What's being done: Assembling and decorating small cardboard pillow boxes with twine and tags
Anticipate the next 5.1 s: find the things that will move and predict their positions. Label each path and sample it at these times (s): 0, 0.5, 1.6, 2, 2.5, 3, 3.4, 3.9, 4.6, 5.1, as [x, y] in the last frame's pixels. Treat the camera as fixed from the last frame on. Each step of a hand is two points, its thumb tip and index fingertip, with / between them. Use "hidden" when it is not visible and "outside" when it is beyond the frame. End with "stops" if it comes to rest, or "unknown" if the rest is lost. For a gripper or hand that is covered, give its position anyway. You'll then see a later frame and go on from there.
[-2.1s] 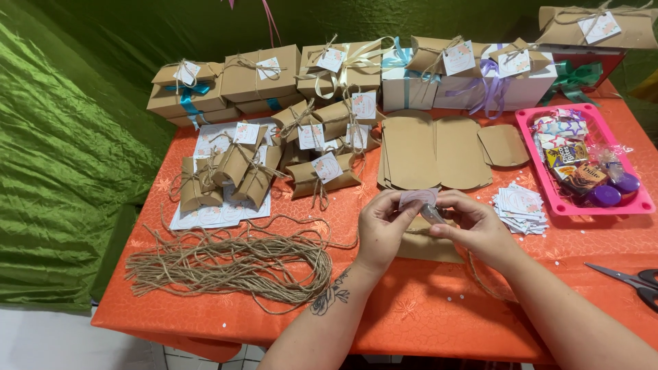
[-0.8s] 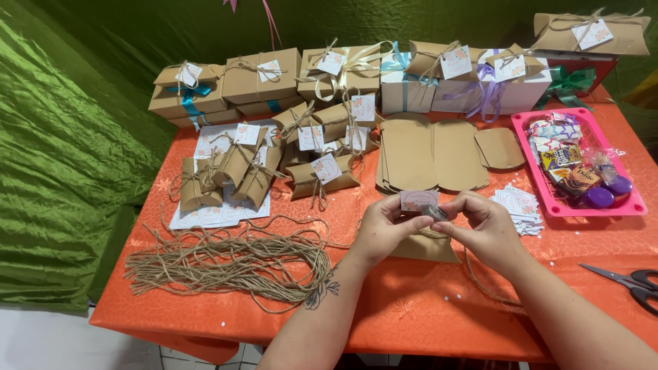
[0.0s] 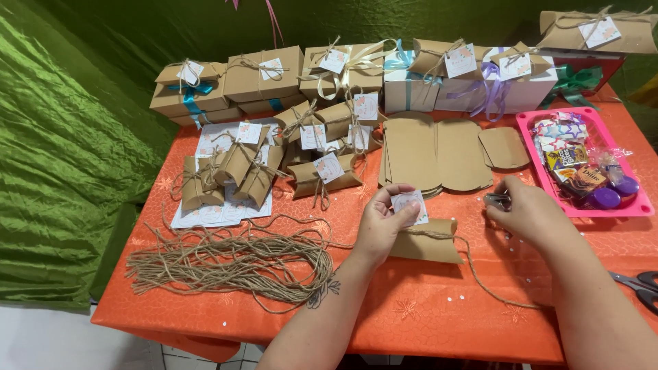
white floral gift tag: [410, 207] [434, 227] [437, 230] [425, 215] [415, 205] [423, 213] [427, 214] [437, 225] stops
length of jute twine: [469, 255] [469, 255] [469, 255] [469, 255] [463, 251] [449, 241] [461, 236] [458, 247] stops
left hand: [416, 204]/[411, 191] [432, 214]/[429, 205] [436, 217]/[433, 203] [418, 204]/[415, 195] [402, 195]/[398, 186] [414, 201]/[412, 195] [416, 202]/[414, 195] [434, 211]/[433, 199] [435, 214]/[436, 205] [431, 211]/[430, 203]
right hand: [493, 213]/[500, 199] [443, 215]/[435, 206] [446, 218]/[442, 216] [514, 206]/[508, 202] [528, 298]/[534, 303] [465, 199]/[457, 194] [469, 195]/[461, 175] [443, 217]/[434, 212] [445, 215]/[439, 212] [448, 215]/[443, 206]

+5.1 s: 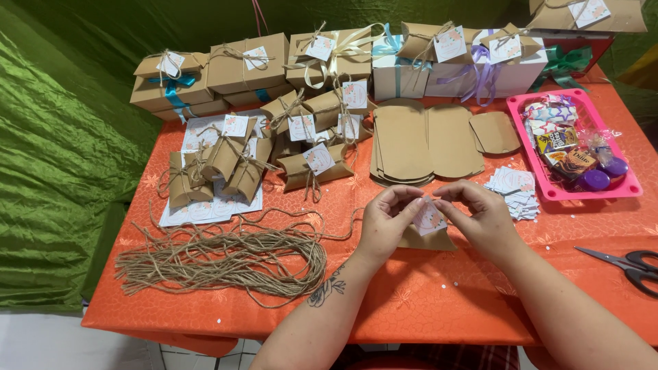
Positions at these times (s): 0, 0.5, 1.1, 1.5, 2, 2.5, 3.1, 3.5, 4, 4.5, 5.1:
white floral gift tag: [429, 217] [430, 217] [434, 214] [433, 213] [429, 212] [428, 205] [443, 211] [453, 223] [448, 222] [452, 225] [453, 236]
length of jute twine: [449, 235] [452, 235] [455, 229] [459, 229] [454, 228] [425, 222] [411, 221] stops
left hand: [423, 200]/[422, 191] [423, 201]/[422, 193] [425, 202]/[424, 189] [424, 203]/[421, 190] [418, 198]/[415, 194] [412, 191]/[407, 191] [352, 175]/[352, 175] [334, 176]/[335, 174] [347, 168]/[340, 159] [370, 220]/[369, 208] [377, 213]/[379, 210]
right hand: [440, 203]/[435, 194] [438, 199]/[432, 201] [438, 196]/[425, 198] [442, 203]/[434, 199] [447, 186]/[443, 183] [433, 203]/[445, 214] [446, 207]/[455, 219] [454, 220]/[463, 232] [454, 223]/[460, 205] [451, 216]/[451, 213] [459, 222]/[452, 222]

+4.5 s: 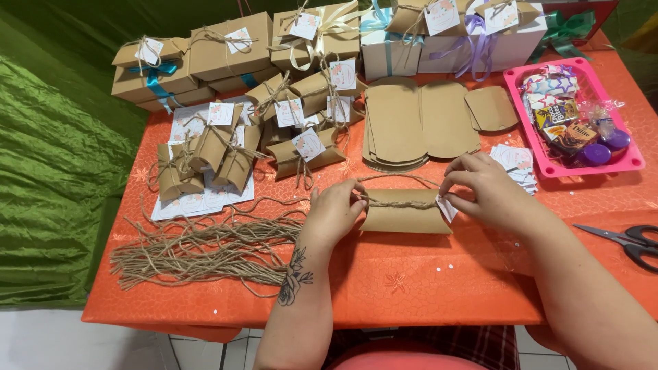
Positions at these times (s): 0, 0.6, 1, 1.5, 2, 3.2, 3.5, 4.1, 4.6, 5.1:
white floral gift tag: [447, 208] [448, 218] [445, 215] [444, 209] [456, 217] [454, 218] [454, 218] [442, 211] [426, 202] [432, 208]
left hand: [364, 205]/[363, 193] [369, 198]/[372, 195] [365, 201]/[369, 202] [369, 201]/[371, 201] [377, 200]/[373, 203] [372, 206]/[397, 207] stops
right hand: [446, 198]/[446, 195] [454, 205]/[447, 205] [451, 205]/[453, 205] [442, 203]/[439, 203] [444, 202]/[440, 203] [438, 205]/[445, 214] [436, 205]/[448, 211] [459, 189]/[457, 208] [437, 199]/[429, 196] [433, 214]/[424, 209]

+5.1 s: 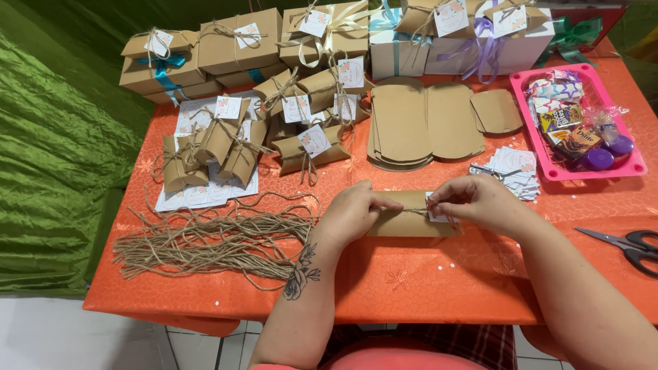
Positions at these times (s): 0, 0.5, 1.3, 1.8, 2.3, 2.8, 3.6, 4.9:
left hand: [378, 207]/[399, 207] [378, 207]/[400, 207] [383, 206]/[392, 180] [414, 188]/[426, 190] [369, 167]/[378, 164] [410, 207]/[406, 196] [409, 204]/[400, 201] [405, 205]/[406, 203]
right hand: [437, 214]/[428, 208] [435, 196]/[422, 194] [414, 201]/[409, 189] [420, 208]/[413, 201] [412, 207]/[409, 203] [413, 205]/[410, 203] [412, 198]/[408, 199] [422, 207]/[417, 192]

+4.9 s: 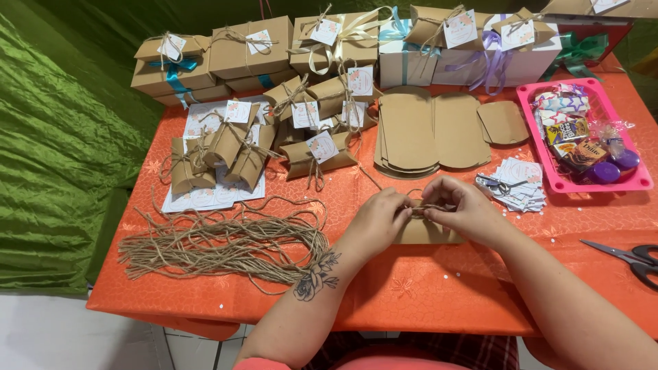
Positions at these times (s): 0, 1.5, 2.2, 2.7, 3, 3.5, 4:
white floral gift tag: hidden [434, 208] [434, 208] [403, 211] [415, 204] [435, 210] [434, 211]
length of jute twine: [417, 211] [419, 218] [414, 221] stops
left hand: [411, 212]/[412, 209] [403, 205]/[407, 199] [402, 196]/[404, 195] [394, 200]/[406, 195] [420, 213]/[402, 194] [421, 213]/[417, 200] [398, 249]/[392, 200]
right hand: [428, 214]/[424, 199] [437, 240]/[446, 240] [424, 264]/[430, 268] [421, 269]/[426, 273] [431, 258]/[445, 255] [442, 238]/[435, 222] [456, 237]/[452, 215]

